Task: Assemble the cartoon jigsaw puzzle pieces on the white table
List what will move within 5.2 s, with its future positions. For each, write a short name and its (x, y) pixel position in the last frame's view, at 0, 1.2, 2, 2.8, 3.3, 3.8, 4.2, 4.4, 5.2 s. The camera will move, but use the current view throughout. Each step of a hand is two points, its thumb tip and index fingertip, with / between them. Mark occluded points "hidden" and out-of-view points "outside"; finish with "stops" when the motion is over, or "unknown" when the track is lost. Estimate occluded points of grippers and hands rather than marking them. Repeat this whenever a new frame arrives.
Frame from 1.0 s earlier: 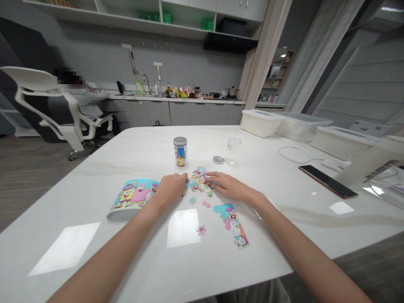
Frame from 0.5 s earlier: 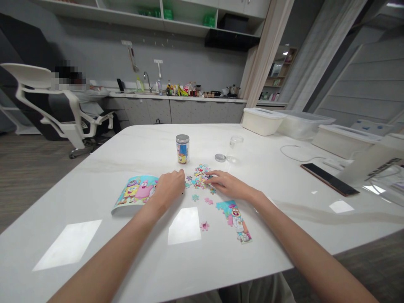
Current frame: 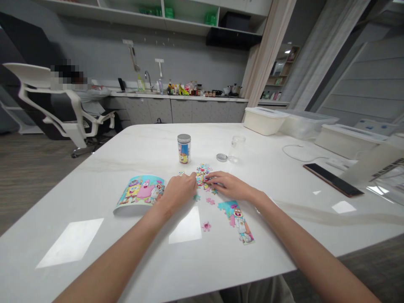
left hand: (193, 180)/(192, 182) (203, 192)/(200, 195) (188, 182)/(186, 186) (192, 181)/(188, 186) (193, 182)/(188, 186) (193, 182)/(188, 185) (193, 182)/(190, 184) stops
right hand: (212, 186)/(204, 186) (226, 171)/(223, 174) (218, 184)/(209, 187) (221, 185)/(215, 189) (220, 184)/(212, 182) unknown

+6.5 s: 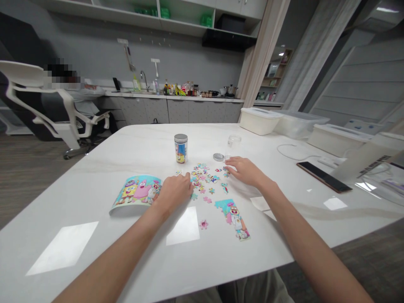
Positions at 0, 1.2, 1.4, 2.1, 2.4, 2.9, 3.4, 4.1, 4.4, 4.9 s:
left hand: (189, 182)/(186, 183) (183, 178)/(181, 179) (183, 177)/(181, 178) (178, 177)/(178, 178) (179, 180)/(179, 180) (187, 185)/(191, 182) (191, 184)/(190, 183) (184, 172)/(183, 173) (181, 173)/(182, 174) (176, 173)/(175, 176)
right hand: (225, 168)/(223, 167) (200, 173)/(198, 174) (203, 175)/(200, 171) (205, 167)/(201, 163) (205, 169)/(202, 171) (214, 166)/(210, 170) (211, 174)/(206, 175) stops

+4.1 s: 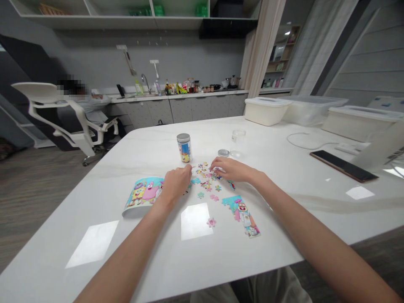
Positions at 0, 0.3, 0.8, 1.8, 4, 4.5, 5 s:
left hand: (189, 171)/(188, 172) (187, 172)/(187, 173) (181, 173)/(181, 175) (205, 183)/(188, 186) (187, 166)/(172, 175) (188, 166)/(173, 175) (194, 168)/(177, 176)

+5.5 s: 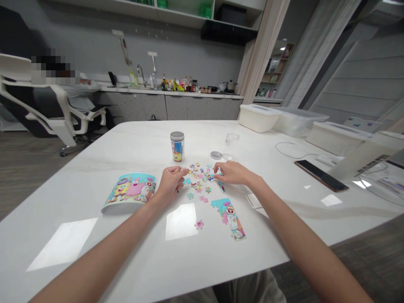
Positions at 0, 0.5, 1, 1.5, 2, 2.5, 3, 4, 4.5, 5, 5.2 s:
right hand: (216, 178)/(215, 174) (217, 179)/(216, 178) (212, 168)/(209, 167) (212, 168)/(211, 167) (207, 175)/(204, 173) (205, 180)/(205, 180) (209, 182)/(206, 182) (209, 183)/(206, 178) (209, 186)/(205, 180) (212, 169)/(214, 166) (215, 164)/(216, 162)

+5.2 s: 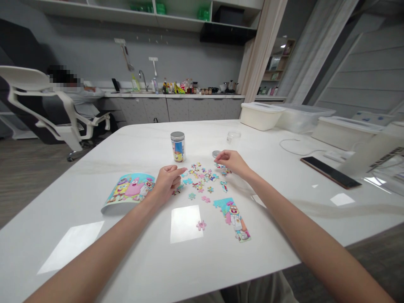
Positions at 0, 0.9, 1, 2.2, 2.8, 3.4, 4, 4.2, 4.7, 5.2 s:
left hand: (189, 171)/(168, 175) (187, 169)/(167, 174) (185, 168)/(166, 174) (188, 182)/(188, 181) (188, 182)/(188, 184) (183, 179)/(183, 180) (180, 184)/(178, 183) (182, 185)/(177, 183) (178, 183)/(175, 183) (173, 185)/(169, 185)
right hand: (217, 162)/(217, 161) (223, 167)/(213, 168) (224, 166)/(215, 167) (226, 167)/(222, 170) (236, 166)/(232, 167) (235, 170)/(229, 168) (213, 177)/(206, 177) (213, 180)/(208, 181) (212, 186)/(212, 183) (208, 206)/(210, 198)

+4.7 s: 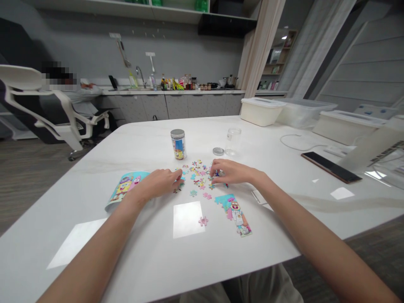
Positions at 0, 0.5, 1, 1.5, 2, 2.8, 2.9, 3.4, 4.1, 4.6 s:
pink puzzle piece with dark spot: (203, 221) (203, 221) (203, 221) (203, 221) (203, 221) (206, 222) (207, 221) (210, 215) (216, 214) (222, 214)
plain pink puzzle piece: (207, 195) (206, 195) (206, 193) (202, 190) (201, 186) (204, 192) stops
green patterned puzzle piece: (211, 186) hidden hidden hidden hidden (206, 182) (207, 183) (209, 183) (220, 197) hidden
left hand: (179, 181)/(176, 181) (174, 183)/(170, 183) (176, 181)/(168, 185) (177, 181)/(170, 186) (177, 182)/(172, 186) (204, 227)/(205, 221) (204, 226)/(205, 221) (207, 220)/(207, 217) (212, 216)/(214, 213) (218, 217)/(218, 213)
right hand: (213, 183)/(212, 180) (209, 203)/(211, 195) (209, 194)/(212, 192) (203, 194)/(208, 191) (203, 187)/(203, 184) (207, 184)/(205, 188) (210, 183)/(208, 188) (213, 182)/(211, 186) (224, 200)/(228, 200) (228, 211)/(227, 206)

